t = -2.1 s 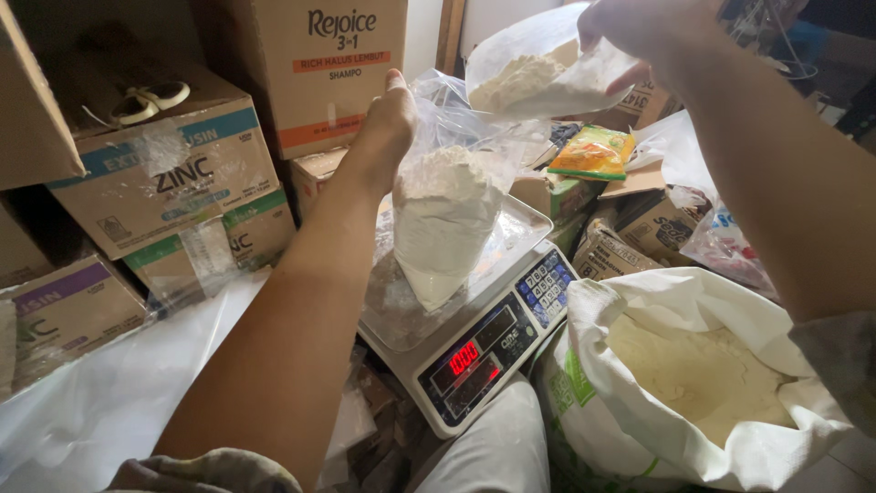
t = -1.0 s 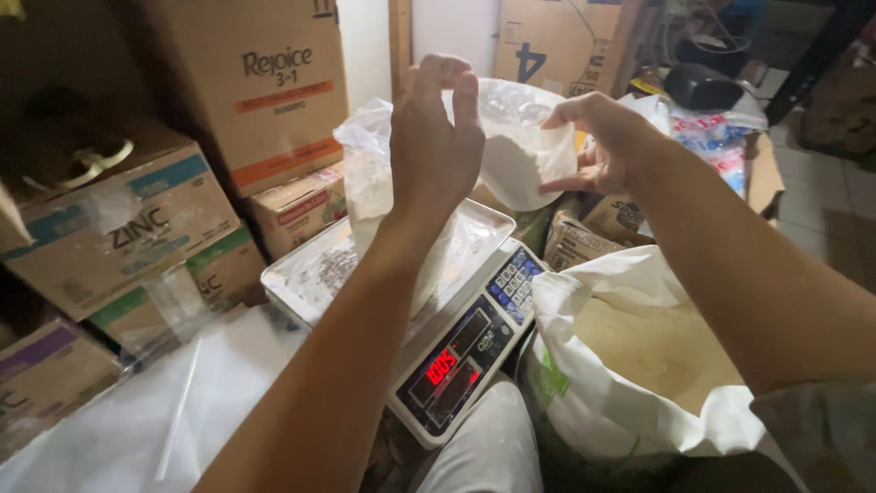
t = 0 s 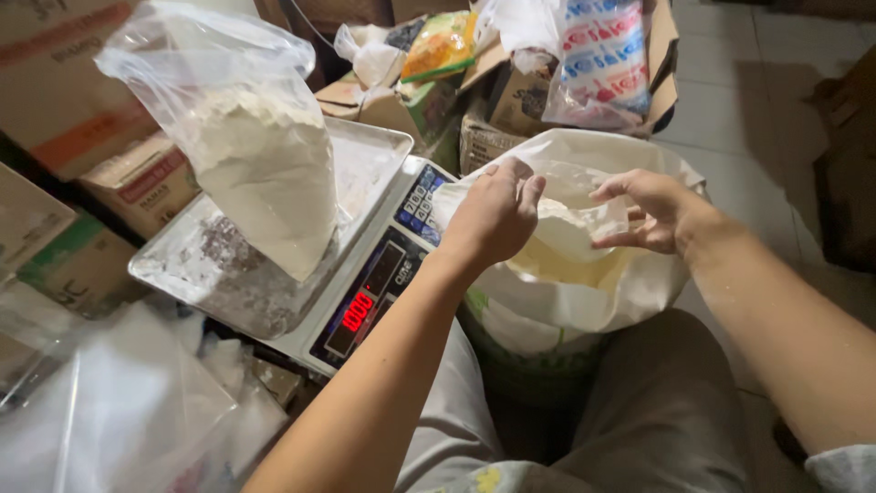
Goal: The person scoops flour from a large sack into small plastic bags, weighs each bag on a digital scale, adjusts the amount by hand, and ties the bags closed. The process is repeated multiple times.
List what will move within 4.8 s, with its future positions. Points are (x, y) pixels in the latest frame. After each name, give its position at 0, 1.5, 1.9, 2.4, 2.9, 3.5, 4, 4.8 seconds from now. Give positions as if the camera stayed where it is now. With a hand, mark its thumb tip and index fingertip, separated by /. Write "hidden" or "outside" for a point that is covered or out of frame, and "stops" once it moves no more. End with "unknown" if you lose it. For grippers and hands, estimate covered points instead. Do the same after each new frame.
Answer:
clear plastic bag of flour: (260, 164) (260, 164) (260, 164) (268, 181) (266, 182) (266, 185) (273, 180) (252, 193)
left hand: (538, 181)/(526, 177) (448, 190)/(448, 217) (165, 72)/(123, 95) (131, 30)/(145, 49) outside (127, 47)/(87, 36) outside/(155, 50) (109, 69)/(105, 49)
right hand: (597, 194)/(604, 188) (473, 176)/(488, 214) (304, 30)/(341, 45) (266, 35)/(272, 32) outside (255, 19)/outside outside/(235, 9) (210, 79)/(227, 50)

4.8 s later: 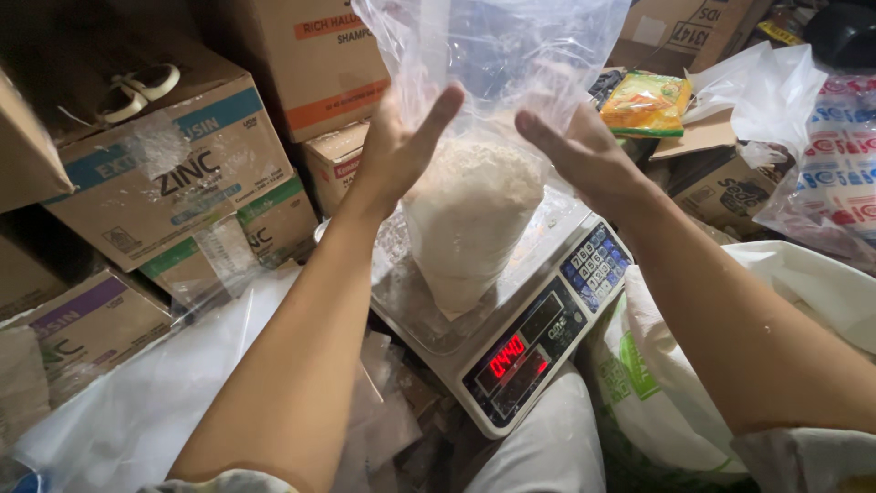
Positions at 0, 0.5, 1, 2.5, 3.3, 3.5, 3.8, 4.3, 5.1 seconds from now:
clear plastic bag of flour: (469, 212) (470, 238) (469, 234) (477, 258) (483, 253) (480, 257) (479, 264) (455, 264) (562, 116)
left hand: (458, 94)/(425, 66) (496, 119)/(485, 132) (503, 147)/(485, 90) (520, 148)/(522, 141) (505, 181)/(504, 194) (499, 196)/(502, 189) (493, 210)/(500, 201) (531, 152)/(544, 155) (497, 94)/(497, 83)
right hand: (522, 120)/(523, 91) (477, 163)/(480, 164) (504, 148)/(508, 110) (535, 164)/(448, 114) (526, 187)/(554, 168) (541, 203)/(562, 196) (549, 214)/(543, 212) (547, 188)/(519, 198) (490, 144)/(493, 155)

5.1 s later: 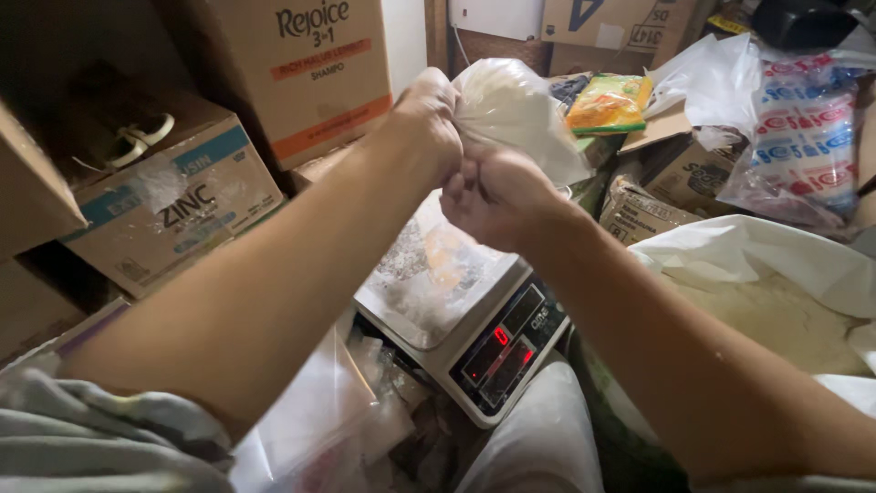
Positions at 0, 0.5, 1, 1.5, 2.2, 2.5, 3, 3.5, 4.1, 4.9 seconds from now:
clear plastic bag of flour: (513, 116) (465, 256) (454, 240) (461, 249) (445, 259) (443, 260) (440, 265) (440, 253) (440, 254) (432, 262)
left hand: (453, 103)/(452, 94) (447, 126)/(444, 115) (468, 146)/(466, 137) (446, 162)/(442, 156) (435, 178)/(448, 161) (432, 169)/(412, 160) (407, 174)/(386, 154) (413, 175)/(404, 168) (431, 184)/(425, 180) (404, 140)/(405, 140)
right hand: (444, 146)/(447, 155) (451, 154)/(456, 166) (479, 117)/(469, 143) (457, 146)/(447, 156) (441, 176)/(444, 160) (443, 167)/(450, 163) (428, 167)/(473, 146) (445, 180)/(452, 159) (451, 192)/(468, 150) (417, 172)/(445, 179)

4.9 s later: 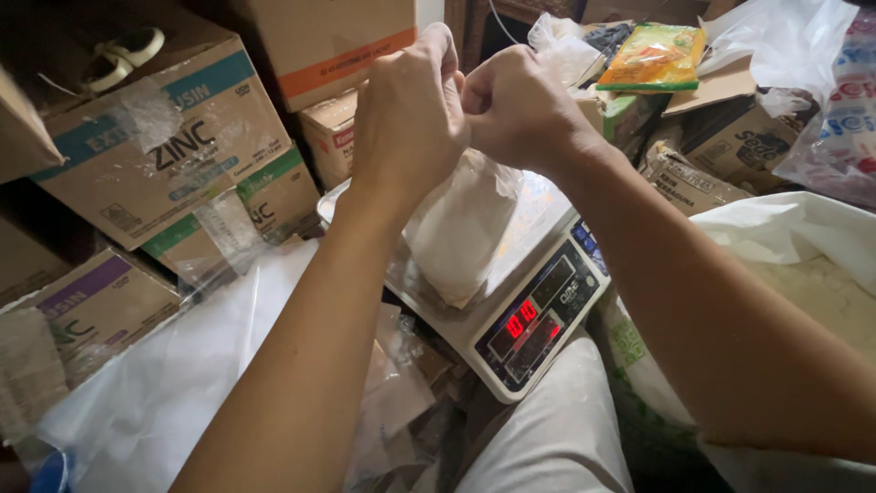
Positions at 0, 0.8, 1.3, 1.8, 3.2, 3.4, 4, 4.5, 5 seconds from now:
clear plastic bag of flour: (463, 226) (464, 232) (467, 227) (452, 233) (471, 214) (457, 201) (523, 216) (848, 260) outside
left hand: (446, 73)/(448, 74) (474, 123)/(478, 106) (471, 123)/(477, 139) (461, 107)/(465, 124) (417, 161)/(414, 153) (441, 234)/(445, 235) (461, 216)/(525, 197) (739, 225)/(846, 214) outside
right hand: (452, 117)/(484, 129) (482, 97)/(495, 127) (497, 84)/(493, 136) (456, 180)/(475, 121) (447, 160)/(520, 132) (465, 133)/(511, 146) (553, 165)/(564, 154) outside outside

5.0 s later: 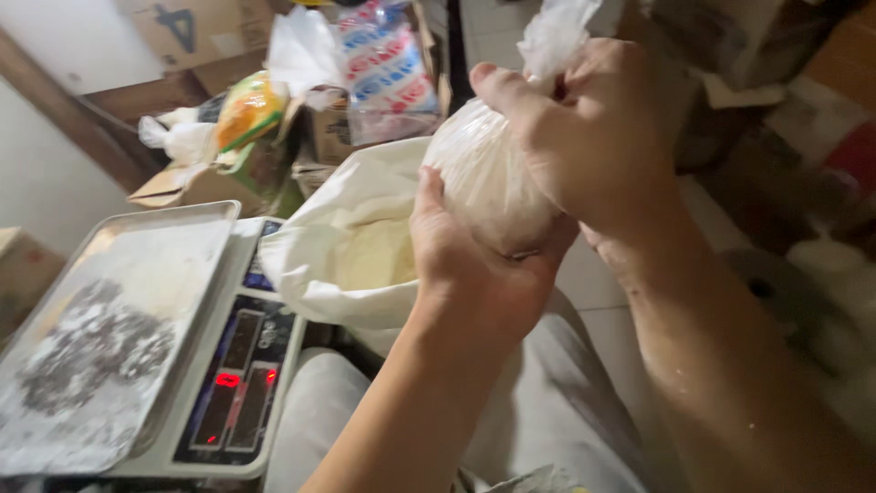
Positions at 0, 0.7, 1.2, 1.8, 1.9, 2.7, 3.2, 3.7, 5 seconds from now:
clear plastic bag of flour: (493, 178) (715, 283) (792, 397) outside outside hidden hidden hidden hidden
left hand: (426, 167)/(508, 143) (681, 256)/(728, 309) (799, 364)/(778, 382) outside outside (763, 302)/(769, 312) (659, 258)/(671, 259) (515, 255)/(524, 248) outside
right hand: (488, 73)/(528, 127) (759, 233)/(753, 246) (835, 377)/(824, 403) outside outside outside (735, 258)/(733, 246) (539, 218)/(537, 216) outside

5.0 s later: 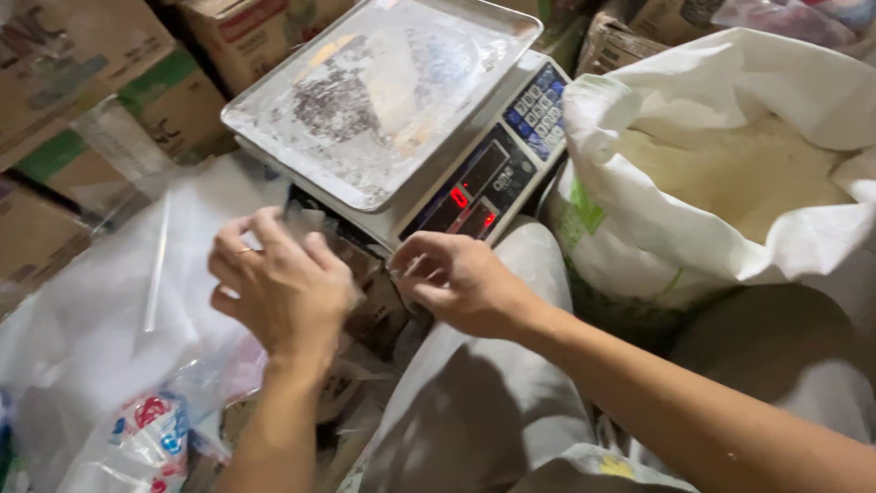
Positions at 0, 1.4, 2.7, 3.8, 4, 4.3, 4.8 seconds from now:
empty clear plastic bag: hidden (205, 253) (224, 292) (235, 272) (228, 275) (214, 273) (206, 265)
left hand: (316, 240)/(279, 222) (195, 266)/(135, 269) (186, 233)/(168, 237) (141, 239)/(180, 254) (109, 251)/(133, 271) (97, 237)/(106, 277) (96, 246)/(114, 272)
right hand: (406, 286)/(397, 271) (219, 268)/(231, 219) (198, 238)/(208, 248) (275, 195)/(259, 211) (221, 216)/(209, 224) (255, 177)/(254, 204) (249, 162)/(236, 185)

